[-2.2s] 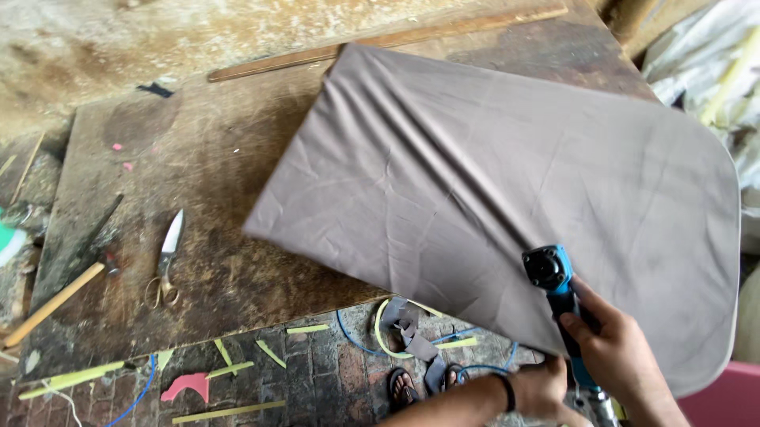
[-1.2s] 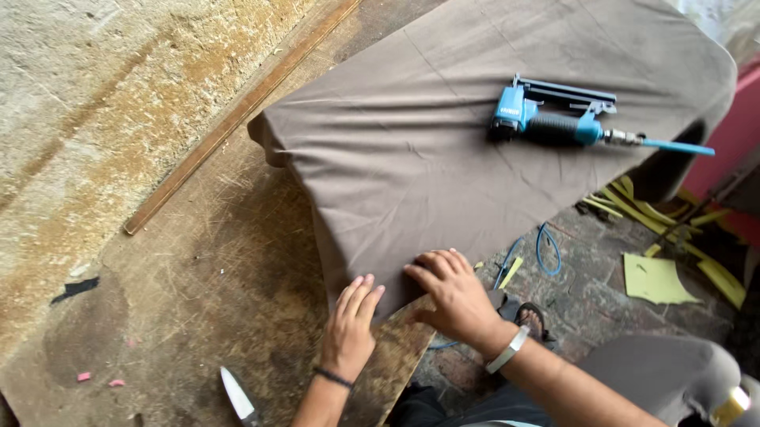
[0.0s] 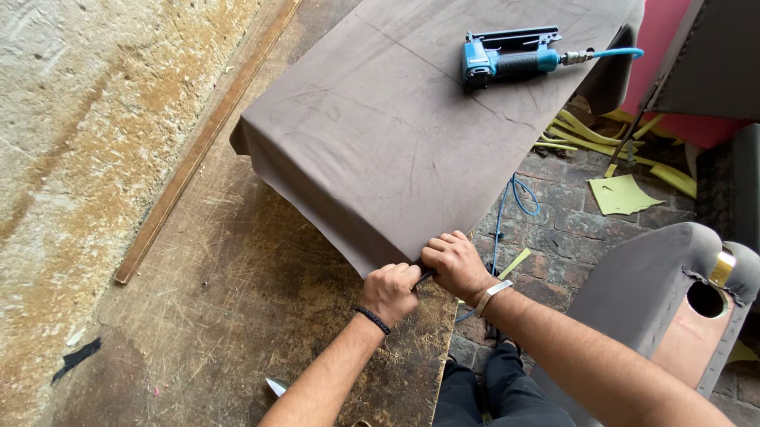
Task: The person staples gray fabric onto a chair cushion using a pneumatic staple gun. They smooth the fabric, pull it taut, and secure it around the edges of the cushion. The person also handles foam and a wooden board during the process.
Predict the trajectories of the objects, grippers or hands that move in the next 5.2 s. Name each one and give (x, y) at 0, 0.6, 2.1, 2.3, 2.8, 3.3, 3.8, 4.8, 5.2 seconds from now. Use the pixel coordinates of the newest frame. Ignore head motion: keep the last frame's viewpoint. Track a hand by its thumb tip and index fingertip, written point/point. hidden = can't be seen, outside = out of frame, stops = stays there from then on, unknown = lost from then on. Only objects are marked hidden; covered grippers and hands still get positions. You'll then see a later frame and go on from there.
blue pneumatic staple gun: (508, 59) (508, 59) (493, 110) (480, 239) (451, 275) (440, 287) (436, 294) (552, 210) (594, 160)
gray fabric-covered chair cushion: (427, 113) (427, 112) (436, 98) (437, 107) (426, 121) (421, 126) (417, 126) (420, 103) (420, 103)
left hand: (400, 277)/(407, 283) (410, 272)/(406, 285) (412, 262)/(392, 201) (411, 264)/(395, 204) (405, 264)/(399, 202) (367, 255)/(403, 207) (367, 257)/(404, 208) (466, 206)/(431, 155) (531, 158)/(518, 106)
right hand: (433, 271)/(432, 264) (420, 267)/(418, 276) (484, 136)/(475, 109) (490, 256)/(475, 213) (456, 291)/(451, 272) (447, 305)/(440, 282) (453, 311)/(440, 282) (552, 230)/(555, 221) (583, 182)/(592, 188)

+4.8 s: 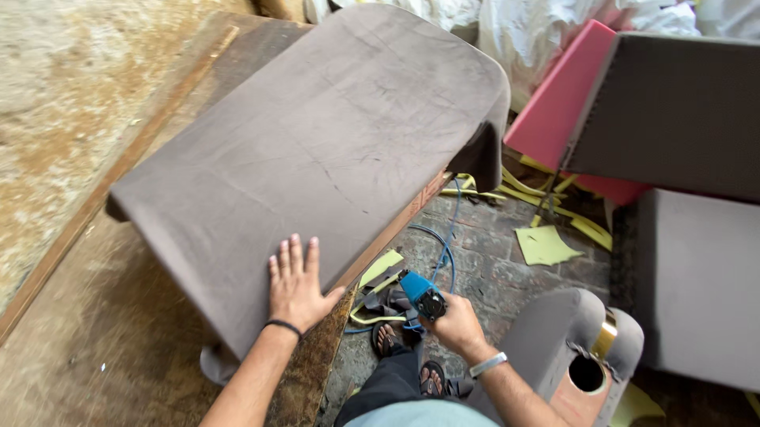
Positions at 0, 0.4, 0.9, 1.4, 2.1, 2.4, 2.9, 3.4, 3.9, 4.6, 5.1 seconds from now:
blue pneumatic staple gun: (422, 297) (468, 245) (530, 176) (570, 158) (489, 119) (478, 158) (470, 215) (357, 231) (290, 246) stops
gray fabric-covered chair cushion: (321, 172) (321, 172) (321, 172) (297, 181) (300, 270) (305, 292) (282, 290) (235, 308) (231, 284) (241, 274) (253, 264)
left hand: (342, 288)/(308, 236) (407, 242)/(396, 190) (478, 159)/(461, 119) (494, 119)/(484, 117) (498, 286)/(486, 281) (479, 319)/(464, 316) (443, 387)/(432, 380) (352, 382)/(317, 414) (362, 290)/(328, 305) (371, 282)/(334, 298) (382, 271)/(340, 278)
right hand: (421, 316)/(429, 304) (460, 264)/(469, 269) (513, 188)/(521, 197) (552, 166)/(558, 176) (508, 138)/(495, 138) (501, 159)/(475, 158) (493, 219)/(482, 222) (383, 239)/(359, 222) (348, 250)/(335, 248) (377, 272)/(381, 266) (379, 271)/(387, 269)

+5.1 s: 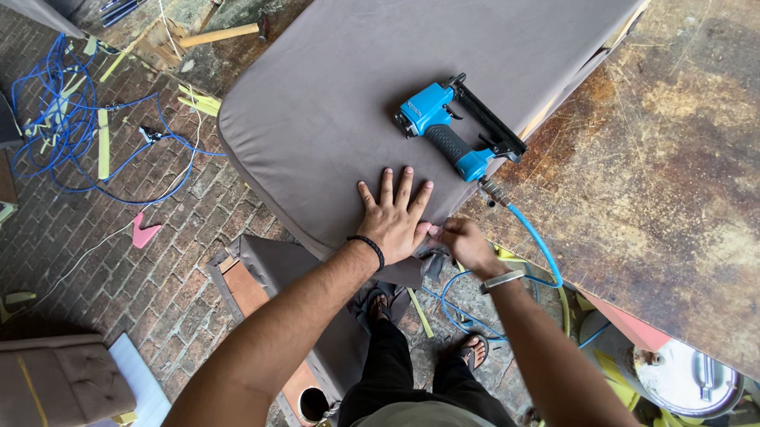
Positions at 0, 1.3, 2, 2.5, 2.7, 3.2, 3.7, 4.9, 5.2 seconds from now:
blue pneumatic staple gun: (457, 128) (480, 230) (452, 266) (436, 277) (436, 276) (451, 266) (477, 283) (413, 236) (470, 243)
gray fabric-covered chair cushion: (410, 71) (407, 122) (407, 122) (407, 122) (407, 122) (407, 122) (407, 122) (414, 91) (422, 117)
left hand: (426, 226)/(426, 182) (418, 230)/(423, 176) (394, 241)/(396, 196) (386, 252)/(395, 203) (384, 255)/(394, 203) (382, 265)/(396, 201) (372, 235)/(356, 197) (274, 113)/(267, 116) (297, 189)/(270, 178)
right hand: (432, 226)/(433, 235) (472, 254)/(477, 236) (443, 292)/(450, 264) (422, 299)/(429, 278) (426, 298)/(429, 276) (443, 290)/(439, 272) (459, 295)/(460, 274) (420, 234)/(424, 239) (470, 246)/(473, 249)

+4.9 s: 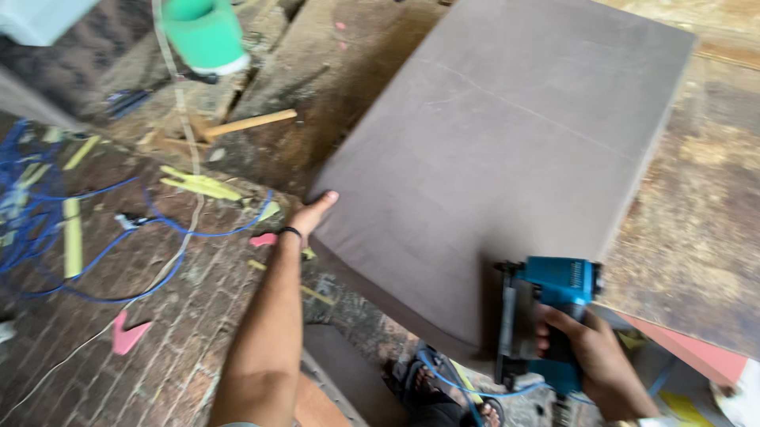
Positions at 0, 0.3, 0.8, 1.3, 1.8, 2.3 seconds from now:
blue pneumatic staple gun: (549, 314) (629, 316) (755, 421) (714, 405) (728, 407) outside
gray fabric-covered chair cushion: (505, 166) (537, 194) (677, 275) (665, 270) (649, 247) (667, 254)
left hand: (337, 196)/(317, 197) (378, 273)/(331, 262) outside (578, 389)/(564, 361) outside/(563, 420) outside
right hand: (545, 309)/(546, 313) (622, 319)/(614, 320) (731, 420)/(721, 416) outside/(733, 400) outside/(746, 408) outside

